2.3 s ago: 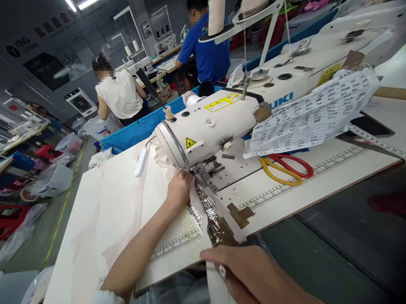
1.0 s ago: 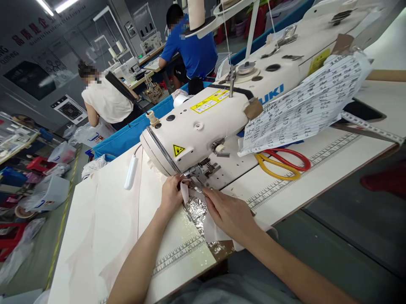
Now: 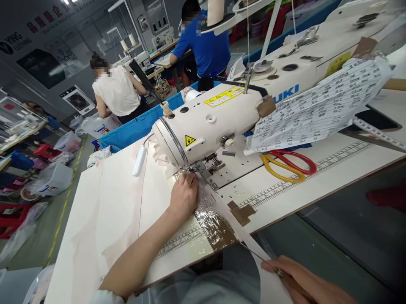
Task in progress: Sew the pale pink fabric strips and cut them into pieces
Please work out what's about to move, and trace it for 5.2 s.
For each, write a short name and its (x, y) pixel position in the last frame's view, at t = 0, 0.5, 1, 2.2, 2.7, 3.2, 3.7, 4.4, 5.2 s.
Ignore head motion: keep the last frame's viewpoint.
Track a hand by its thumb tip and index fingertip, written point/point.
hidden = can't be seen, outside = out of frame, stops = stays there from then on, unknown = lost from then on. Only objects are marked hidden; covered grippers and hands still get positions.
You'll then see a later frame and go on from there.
wooden-handled awl: hidden hidden (251, 247) (230, 213) (230, 211) (229, 209) (230, 211) (221, 203) (218, 206)
pale pink fabric piece: (240, 232) (245, 236) (234, 261) (219, 231) (218, 229) (218, 228) (220, 233) hidden hidden
pale pink fabric piece: hidden hidden hidden hidden (123, 239) (119, 243) (187, 177) (207, 211) (204, 216)
left hand: (193, 184)/(197, 181) (192, 190)/(199, 180) (188, 189)/(199, 179) (186, 189)/(195, 182) (99, 217)/(103, 219) (107, 218)/(113, 211) (198, 192)/(201, 183) (194, 189)/(196, 177) (193, 188)/(193, 176)

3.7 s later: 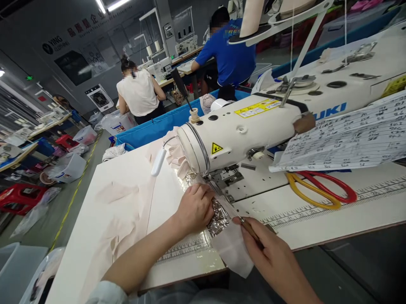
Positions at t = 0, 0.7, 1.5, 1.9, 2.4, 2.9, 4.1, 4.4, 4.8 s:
wooden-handled awl: (248, 228) (238, 218) (235, 221) (227, 236) hidden hidden (239, 223) (258, 258) (262, 255)
pale pink fabric piece: (202, 184) (221, 224) (218, 228) (216, 239) (214, 215) (213, 213) (220, 230) (231, 244) (235, 244)
left hand: (213, 202)/(217, 193) (208, 199)/(211, 185) (207, 197)/(208, 184) (206, 189)/(207, 188) (201, 182)/(205, 185) (199, 183)/(205, 185) (200, 189)/(211, 188) (205, 197)/(214, 191) (210, 202)/(216, 189)
right hand: (244, 229)/(233, 222) (237, 217)/(229, 215) (233, 220)/(224, 214) (225, 238)/(213, 226) (232, 207)/(224, 198) (231, 204)/(223, 196) (245, 226)/(235, 219) (267, 264)/(252, 256) (268, 259)/(251, 246)

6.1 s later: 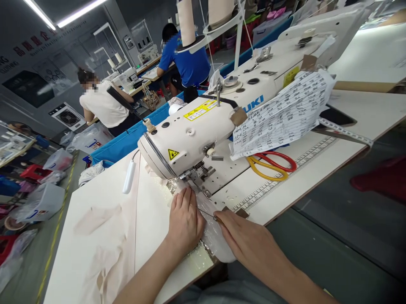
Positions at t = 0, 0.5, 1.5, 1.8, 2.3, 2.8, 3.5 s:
wooden-handled awl: (215, 219) (206, 212) (241, 219) (242, 218) (243, 218) (239, 218) hidden
pale pink fabric piece: (213, 231) (206, 228) (206, 214) (204, 212) (179, 187) (173, 187) (169, 181)
left hand: (196, 210)/(195, 191) (188, 202)/(190, 186) (200, 209)/(196, 193) (198, 210)/(196, 193) (198, 210)/(196, 193) (199, 211)/(196, 193) (190, 202)/(189, 188)
right hand: (226, 220)/(215, 218) (217, 214)/(209, 215) (242, 223)/(236, 218) (241, 223)/(235, 216) (240, 222)/(236, 216) (236, 222)/(230, 209) (201, 215)/(194, 210)

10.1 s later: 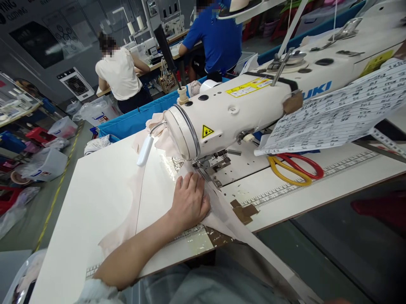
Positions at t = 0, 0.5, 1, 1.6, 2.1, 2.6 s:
wooden-handled awl: hidden hidden (280, 258) (253, 231) (250, 239) (263, 247)
pale pink fabric piece: (232, 224) (233, 221) (241, 228) (241, 235) (233, 234) (231, 234)
left hand: (207, 194)/(204, 178) (211, 196)/(205, 181) (212, 198)/(206, 182) (197, 190)/(203, 178) (200, 188)/(200, 178) (200, 187)/(201, 178)

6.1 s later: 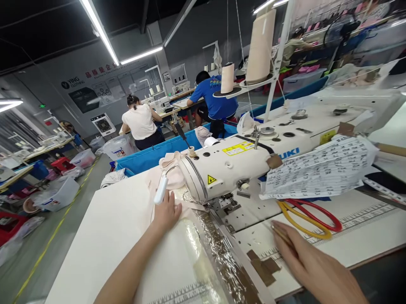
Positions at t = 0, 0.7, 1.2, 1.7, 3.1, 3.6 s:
pale pink fabric piece: (156, 182) (153, 194) (151, 188) stops
pale pink fabric piece: (185, 205) (179, 233) (175, 233) (173, 235) (145, 225) (145, 228)
small metal thread snips: hidden hidden hidden (225, 229) (143, 215) (140, 214)
left hand: (178, 204)/(174, 193) (145, 234)/(142, 242) (139, 225)/(138, 234) (143, 224)/(144, 229) (146, 236)/(144, 222) (145, 236)/(141, 220)
right hand: (275, 237)/(267, 224) (237, 192)/(241, 192) (239, 213)/(241, 211) (229, 234)/(229, 232) (144, 214)/(145, 217) (141, 213)/(141, 215)

